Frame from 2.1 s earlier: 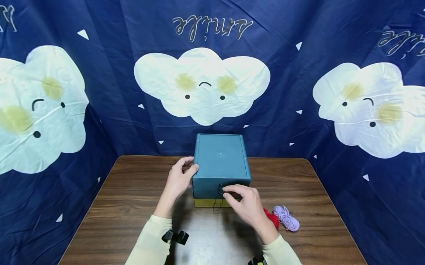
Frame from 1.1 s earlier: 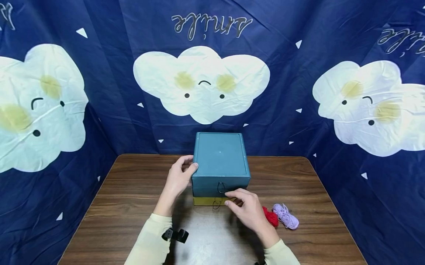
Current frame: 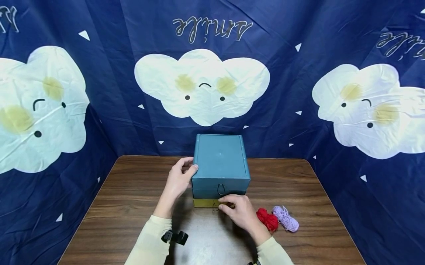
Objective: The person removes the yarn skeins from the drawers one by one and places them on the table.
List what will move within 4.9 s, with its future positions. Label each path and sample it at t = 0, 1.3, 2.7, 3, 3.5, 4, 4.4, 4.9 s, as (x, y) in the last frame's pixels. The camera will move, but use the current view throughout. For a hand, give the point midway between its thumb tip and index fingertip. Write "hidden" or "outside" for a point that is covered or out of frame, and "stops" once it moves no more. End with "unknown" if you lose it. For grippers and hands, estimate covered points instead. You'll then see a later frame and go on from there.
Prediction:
teal plastic drawer: (214, 194) (216, 195) (219, 200) (220, 203) (220, 208) (220, 211) stops
right hand: (213, 205) (210, 208) (214, 217) (214, 222) (214, 233) (215, 241) (214, 243) (224, 233)

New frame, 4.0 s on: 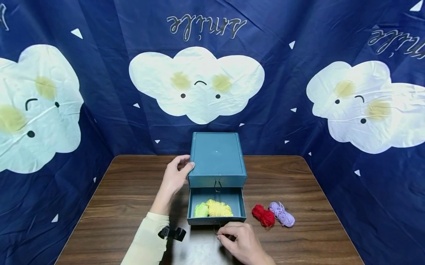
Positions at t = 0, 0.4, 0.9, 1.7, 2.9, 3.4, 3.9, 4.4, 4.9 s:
yellow yarn skein: (219, 209) (219, 209) (219, 209) (219, 209) (216, 210) (217, 210) (219, 211) (227, 217) (226, 217)
right hand: (212, 237) (211, 240) (220, 230) (219, 212) (211, 212) (211, 212) (214, 209) (216, 213) (215, 214)

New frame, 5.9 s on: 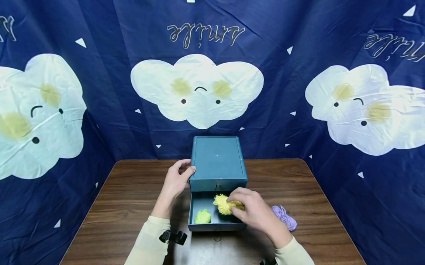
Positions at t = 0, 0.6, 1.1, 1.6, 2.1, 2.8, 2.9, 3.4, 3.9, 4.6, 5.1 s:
yellow yarn skein: (227, 205) (246, 202) (260, 202) (274, 200) (284, 204) (296, 210) (297, 210) (300, 215) (300, 215) (303, 215) (304, 217)
right hand: (223, 207) (243, 206) (259, 207) (273, 205) (282, 207) (295, 212) (296, 212) (297, 216) (298, 216) (298, 212) (290, 205)

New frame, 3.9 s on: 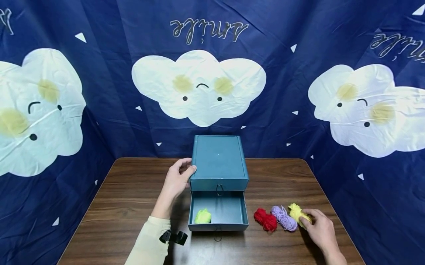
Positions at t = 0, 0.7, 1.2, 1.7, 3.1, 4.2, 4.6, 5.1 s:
right hand: (297, 216) (297, 211) (289, 204) (278, 204) (242, 206) (220, 208) (215, 209) (209, 210)

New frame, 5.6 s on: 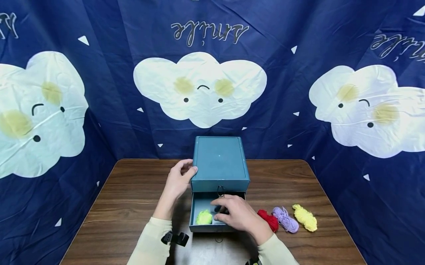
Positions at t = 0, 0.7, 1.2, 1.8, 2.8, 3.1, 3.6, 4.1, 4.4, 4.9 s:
lime green yarn skein: (205, 218) (205, 218) (204, 219) (203, 218) (208, 218) (210, 217) (213, 215) (217, 214) (219, 214) (224, 212)
right hand: (206, 212) (202, 217) (200, 219) (199, 219) (203, 220) (205, 219) (205, 218) (208, 216) (210, 216) (216, 214)

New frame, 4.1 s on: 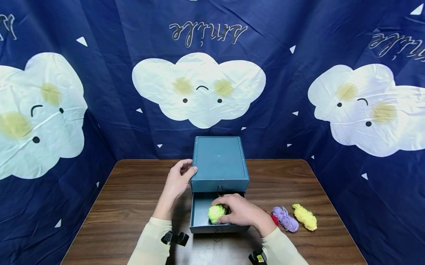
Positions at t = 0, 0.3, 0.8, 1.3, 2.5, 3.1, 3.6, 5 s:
lime green yarn skein: (216, 214) (219, 214) (223, 212) (236, 207) (267, 218) (269, 231) (268, 236) (267, 238)
right hand: (208, 216) (210, 216) (215, 214) (229, 208) (261, 220) (263, 232) (262, 238) (266, 236)

